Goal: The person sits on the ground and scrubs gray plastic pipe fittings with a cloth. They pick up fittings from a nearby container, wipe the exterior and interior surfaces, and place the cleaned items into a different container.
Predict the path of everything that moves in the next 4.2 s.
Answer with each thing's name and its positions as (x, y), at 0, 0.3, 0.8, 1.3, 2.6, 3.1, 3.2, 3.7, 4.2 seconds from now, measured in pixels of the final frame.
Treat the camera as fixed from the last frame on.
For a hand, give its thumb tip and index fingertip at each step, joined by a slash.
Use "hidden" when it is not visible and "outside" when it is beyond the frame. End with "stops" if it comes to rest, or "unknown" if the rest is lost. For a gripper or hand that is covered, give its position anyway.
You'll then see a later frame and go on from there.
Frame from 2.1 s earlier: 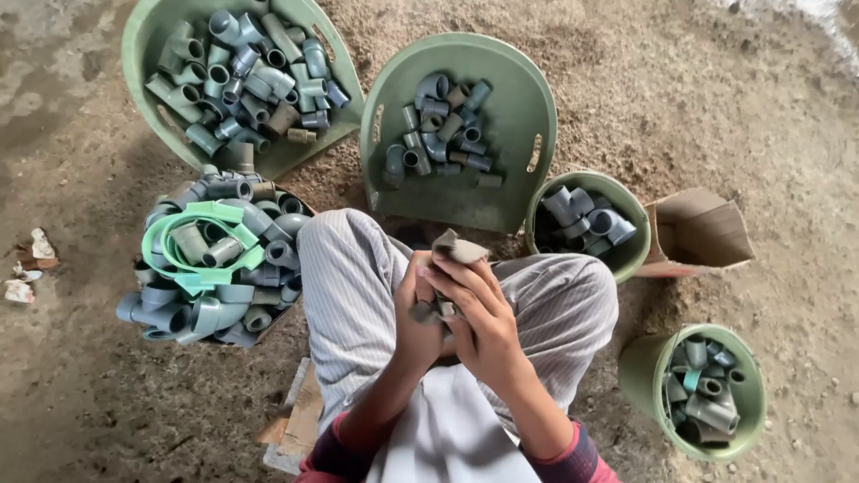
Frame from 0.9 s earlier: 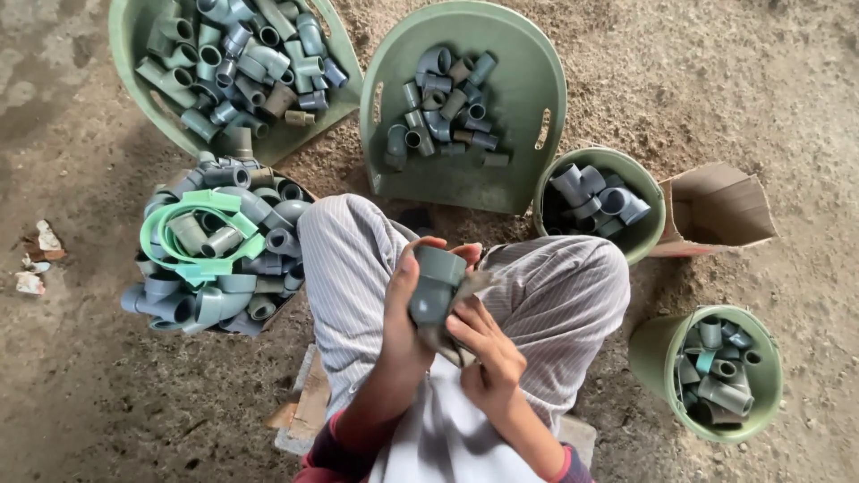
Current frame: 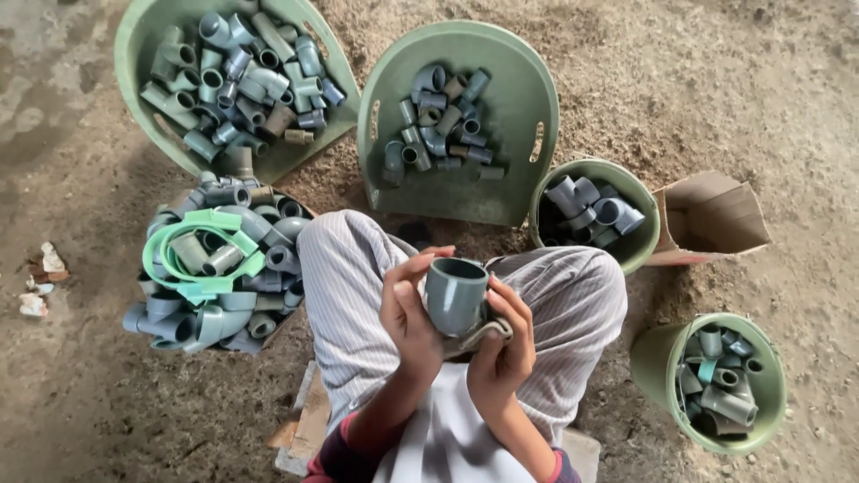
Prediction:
large gray-green elbow pipe fitting: (455, 295) (463, 283) (450, 284) (445, 304) (437, 301) (453, 309) (454, 303) (453, 314) (453, 315)
gray-brown cloth: (481, 335) (493, 310) (502, 328) (478, 307) (484, 299) (500, 325) (494, 304) (479, 283) (460, 290)
left hand: (401, 288)/(431, 264) (464, 301)/(450, 252) (408, 265)/(437, 234) (409, 281)/(446, 259) (380, 285)/(425, 262) (408, 279)/(445, 255) (420, 279)/(459, 258) (419, 279)/(439, 262) (441, 316)/(405, 253)
right hand: (499, 329)/(491, 298) (494, 326)/(500, 301) (570, 338)/(539, 335) (503, 294)/(482, 290) (483, 350)/(464, 320) (528, 348)/(516, 327) (497, 366)/(465, 343) (491, 271)/(467, 242) (482, 303)/(471, 282)

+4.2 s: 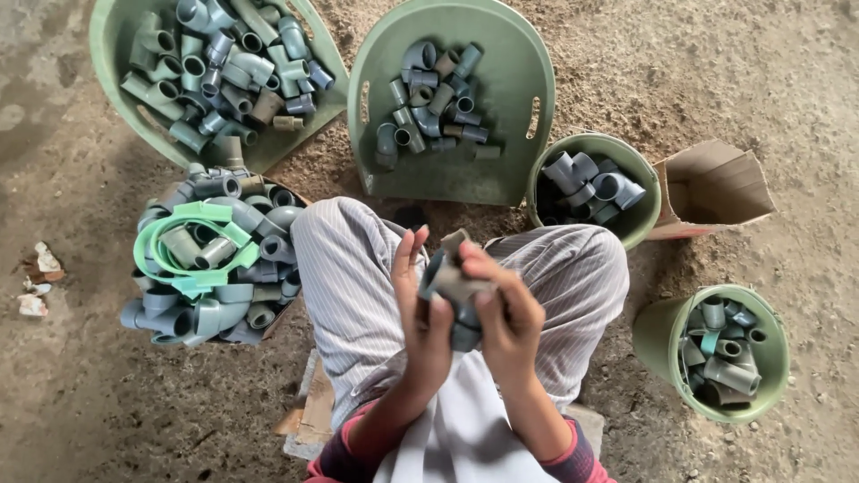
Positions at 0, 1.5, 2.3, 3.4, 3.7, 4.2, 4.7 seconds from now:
large gray-green elbow pipe fitting: (450, 298) (436, 286) (407, 295) (434, 285) (430, 281) (446, 295) (441, 282)
gray-brown cloth: (456, 272) (461, 285) (464, 291) (459, 308) (470, 324) (485, 308) (480, 291)
left hand: (437, 300)/(399, 237) (396, 275)/(428, 254) (359, 290)/(395, 270) (432, 284)/(450, 250) (403, 257)/(419, 222) (414, 293)/(449, 246) (384, 270)/(421, 226)
right hand: (479, 285)/(467, 264) (480, 305)/(466, 285) (498, 326)/(489, 303) (482, 334)/(464, 313) (519, 355)/(502, 336) (508, 347)/(479, 331) (464, 317)/(478, 269)

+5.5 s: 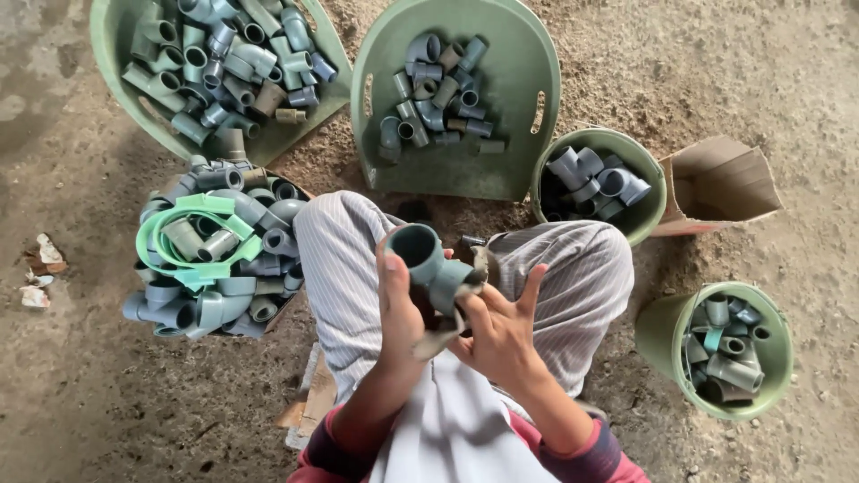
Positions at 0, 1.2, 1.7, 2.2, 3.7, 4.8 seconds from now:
large gray-green elbow pipe fitting: (432, 268) (463, 343) (467, 306) (431, 280) (454, 244) (483, 272)
gray-brown cloth: (459, 306) (483, 384) (525, 332) (560, 280) (491, 278) (517, 253)
left hand: (386, 256)/(409, 229) (443, 369)/(461, 318) (449, 396)/(457, 280) (446, 339)/(405, 248) (417, 222)/(435, 224) (487, 316)/(498, 291)
right hand: (438, 325)/(457, 300) (458, 376)/(463, 369) (472, 345)/(473, 331) (610, 277)/(566, 239) (494, 273)/(474, 283) (520, 230)/(510, 265)

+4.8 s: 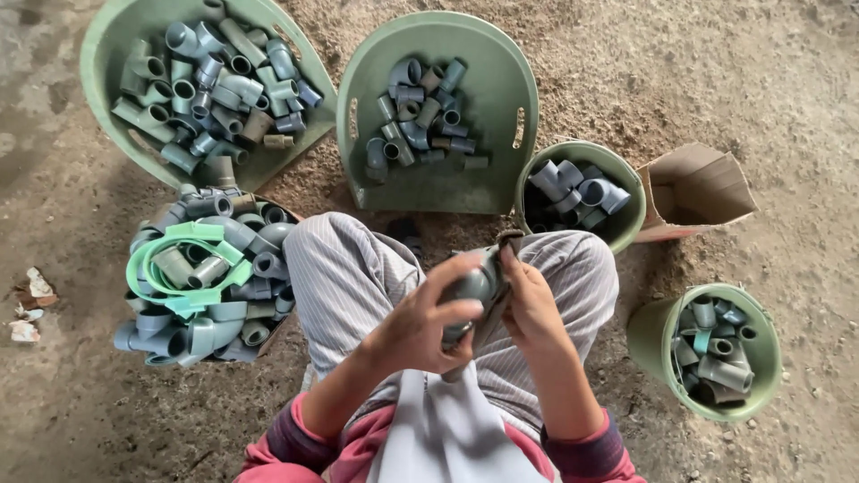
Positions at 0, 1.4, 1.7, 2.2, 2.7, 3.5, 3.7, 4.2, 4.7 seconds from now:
large gray-green elbow pipe fitting: (470, 288) (588, 229) stops
gray-brown cloth: (502, 268) (557, 223) (527, 198) (552, 211) (546, 194) (466, 210) (488, 214) (485, 227) (488, 226)
small blue-gray straight pipe coupling: (461, 255) (461, 255) (462, 244) (466, 222) (470, 196) (431, 225) (432, 223) (419, 233) (431, 239)
left hand: (474, 333)/(483, 308) (551, 213)/(544, 213) (510, 213)/(516, 202) (462, 254)/(464, 252) (477, 215)/(466, 197) (428, 232)/(415, 205) (427, 230)/(413, 206) (404, 226)/(409, 226) (427, 238)/(401, 220)
right hand: (503, 247)/(496, 281) (565, 217)/(553, 216) (496, 199)/(511, 205) (554, 205)/(557, 197) (578, 196)/(567, 182) (475, 236)/(475, 223) (509, 232)/(508, 217) (506, 237)/(502, 212) (508, 259)/(510, 226)

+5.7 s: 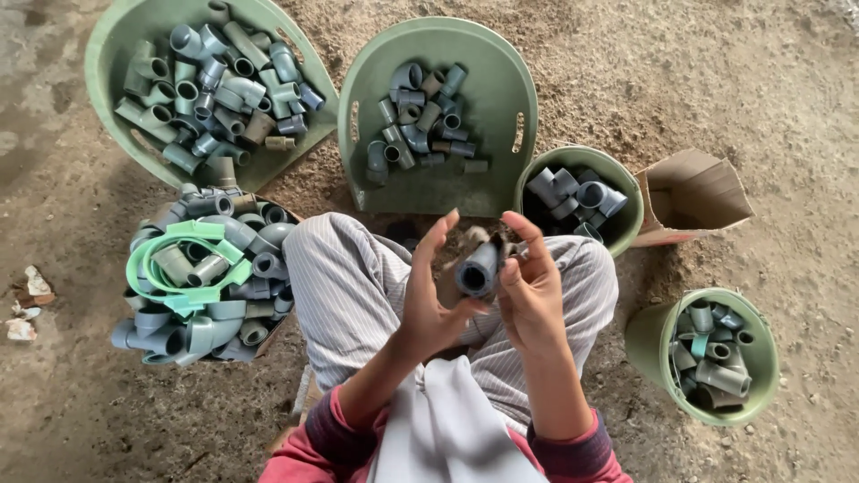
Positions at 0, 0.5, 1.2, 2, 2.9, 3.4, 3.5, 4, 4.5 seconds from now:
gray-brown cloth: (476, 246) (436, 271) (444, 290) (445, 302) (464, 292) (512, 255) (519, 262) (510, 248) (481, 283)
small blue-gray straight pipe coupling: (479, 270) (495, 248) (471, 264) (481, 270) (512, 285) (450, 268) (449, 260) (455, 289) (423, 278)
left hand: (485, 314)/(440, 220) (406, 234)/(419, 260) (438, 246)/(442, 267) (460, 273)/(454, 257) (425, 258)/(467, 267) (460, 285)/(442, 251) (458, 280)/(439, 245) (465, 307)/(442, 272) (398, 261)/(436, 250)
right hand: (510, 263)/(511, 220) (524, 249)/(542, 221) (484, 289)/(470, 301) (500, 273)/(512, 273) (537, 293)/(546, 311) (549, 269)/(554, 270) (556, 291)/(555, 292) (566, 251)/(561, 247) (457, 336)/(470, 326)

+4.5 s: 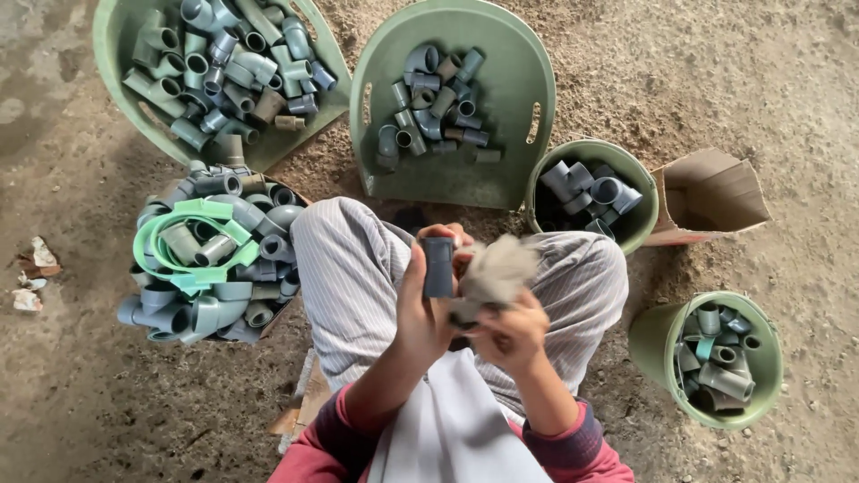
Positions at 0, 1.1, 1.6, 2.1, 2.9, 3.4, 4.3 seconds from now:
gray-brown cloth: (494, 275) (471, 264) (477, 293) (481, 257) (482, 289) (480, 281) (472, 280)
small blue-gray straight pipe coupling: (438, 267) (434, 281) (492, 262) (524, 248) (496, 266) stops
left hand: (413, 249)/(452, 239) (423, 252)/(464, 226) (443, 274)/(485, 196) (473, 267)/(473, 268) (483, 262)/(477, 259) (484, 279)/(481, 246) (475, 254)/(472, 262)
right hand: (467, 327)/(481, 318) (463, 286)/(471, 258) (509, 274)/(516, 256) (544, 260)/(543, 228) (509, 281)/(513, 288) (497, 293)/(526, 262) (512, 277)/(499, 244)

